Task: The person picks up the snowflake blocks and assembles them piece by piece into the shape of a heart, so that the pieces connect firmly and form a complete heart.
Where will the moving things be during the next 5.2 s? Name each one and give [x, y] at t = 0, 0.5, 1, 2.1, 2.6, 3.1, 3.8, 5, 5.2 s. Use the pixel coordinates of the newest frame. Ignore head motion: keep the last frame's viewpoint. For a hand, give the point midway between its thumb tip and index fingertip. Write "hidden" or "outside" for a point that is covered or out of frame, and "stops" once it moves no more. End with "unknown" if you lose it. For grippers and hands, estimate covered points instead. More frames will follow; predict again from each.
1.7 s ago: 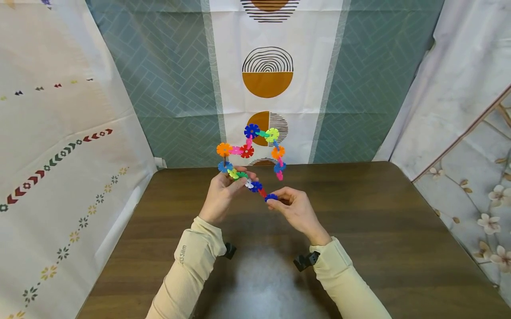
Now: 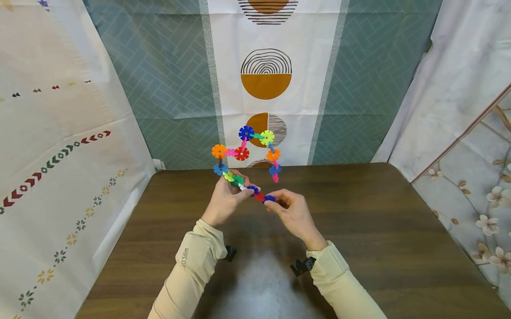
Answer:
multicolored snowflake block heart: [247, 165] [253, 166] [254, 159] [265, 160] [266, 165] stops
left hand: [247, 186] [251, 186] [257, 184] [260, 193] [257, 193] [256, 194] [259, 195] stops
right hand: [263, 201] [266, 203] [268, 199] [285, 179] [272, 193] [270, 192] [271, 191] [272, 192] [276, 186]

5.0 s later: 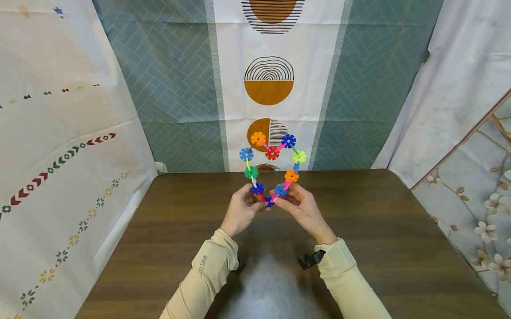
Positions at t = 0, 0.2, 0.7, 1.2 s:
left hand: [263, 199] [264, 198] [266, 196] [253, 184]
right hand: [274, 195] [278, 189] [289, 179] [291, 184]

